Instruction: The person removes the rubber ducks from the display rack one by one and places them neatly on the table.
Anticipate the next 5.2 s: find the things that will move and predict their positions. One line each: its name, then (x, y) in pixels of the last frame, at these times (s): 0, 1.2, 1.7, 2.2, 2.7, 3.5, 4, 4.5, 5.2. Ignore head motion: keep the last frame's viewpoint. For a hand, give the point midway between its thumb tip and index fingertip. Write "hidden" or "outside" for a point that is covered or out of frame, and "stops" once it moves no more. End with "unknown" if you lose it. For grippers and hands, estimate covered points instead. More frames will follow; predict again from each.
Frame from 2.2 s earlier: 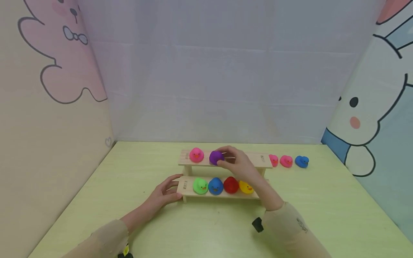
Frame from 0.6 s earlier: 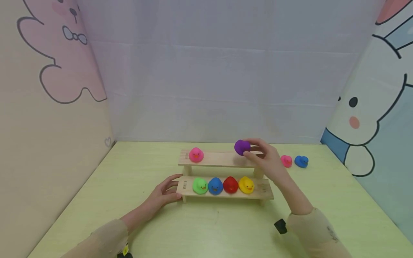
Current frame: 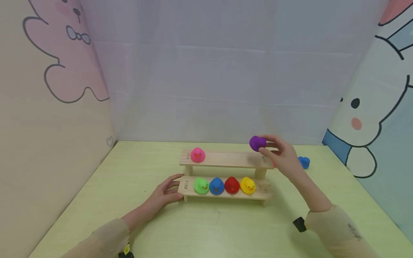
purple rubber duck: (257, 143) (279, 156) (279, 164) (279, 173) (279, 178) stops
right hand: (258, 143) (280, 157) (280, 164) (279, 174) stops

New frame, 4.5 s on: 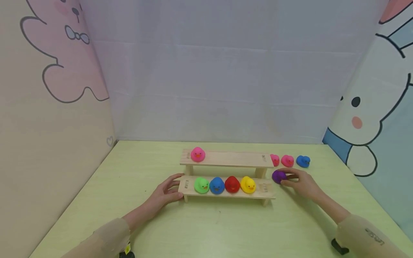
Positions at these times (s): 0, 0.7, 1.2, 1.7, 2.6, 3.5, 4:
right hand: (278, 177) (279, 176) (282, 163) (278, 142) (234, 131) (197, 141) (194, 152)

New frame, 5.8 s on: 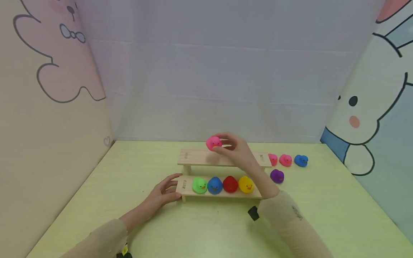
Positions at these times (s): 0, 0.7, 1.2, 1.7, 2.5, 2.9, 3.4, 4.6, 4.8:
pink rubber duck: (214, 144) (228, 145) (243, 146) (262, 146) (280, 154) (285, 157) (290, 164) (295, 177) (295, 177)
right hand: (212, 143) (226, 143) (242, 144) (261, 145) (279, 154) (285, 156) (289, 163) (295, 176) (295, 176)

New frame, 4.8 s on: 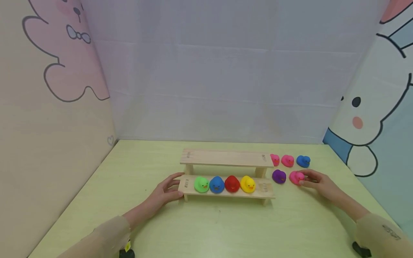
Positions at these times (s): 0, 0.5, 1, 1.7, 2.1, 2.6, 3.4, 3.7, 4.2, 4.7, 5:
right hand: (297, 177) (298, 177) (298, 177) (298, 176) (297, 174) (298, 156) (273, 152) (263, 161) (254, 175) (249, 182) (249, 184)

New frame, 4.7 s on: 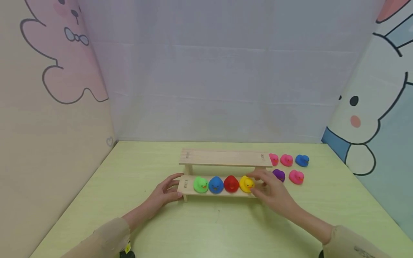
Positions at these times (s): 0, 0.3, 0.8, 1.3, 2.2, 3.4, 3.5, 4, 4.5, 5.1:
yellow rubber duck: (247, 184) (247, 184) (247, 185) (250, 180) (271, 158) (306, 156) (308, 157) (314, 166) (314, 173) (313, 176)
right hand: (248, 182) (248, 184) (248, 184) (250, 179) (275, 159) (308, 157) (310, 159) (317, 167) (315, 173) (314, 176)

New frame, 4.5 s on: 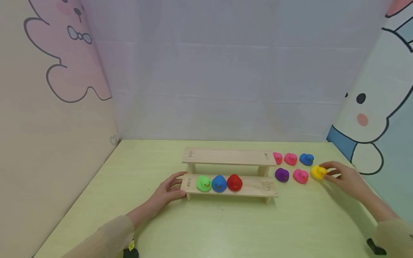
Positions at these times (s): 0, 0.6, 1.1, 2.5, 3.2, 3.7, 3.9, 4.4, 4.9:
right hand: (320, 172) (319, 175) (320, 175) (313, 145) (279, 146) (252, 163) (243, 171) (233, 182) (232, 183)

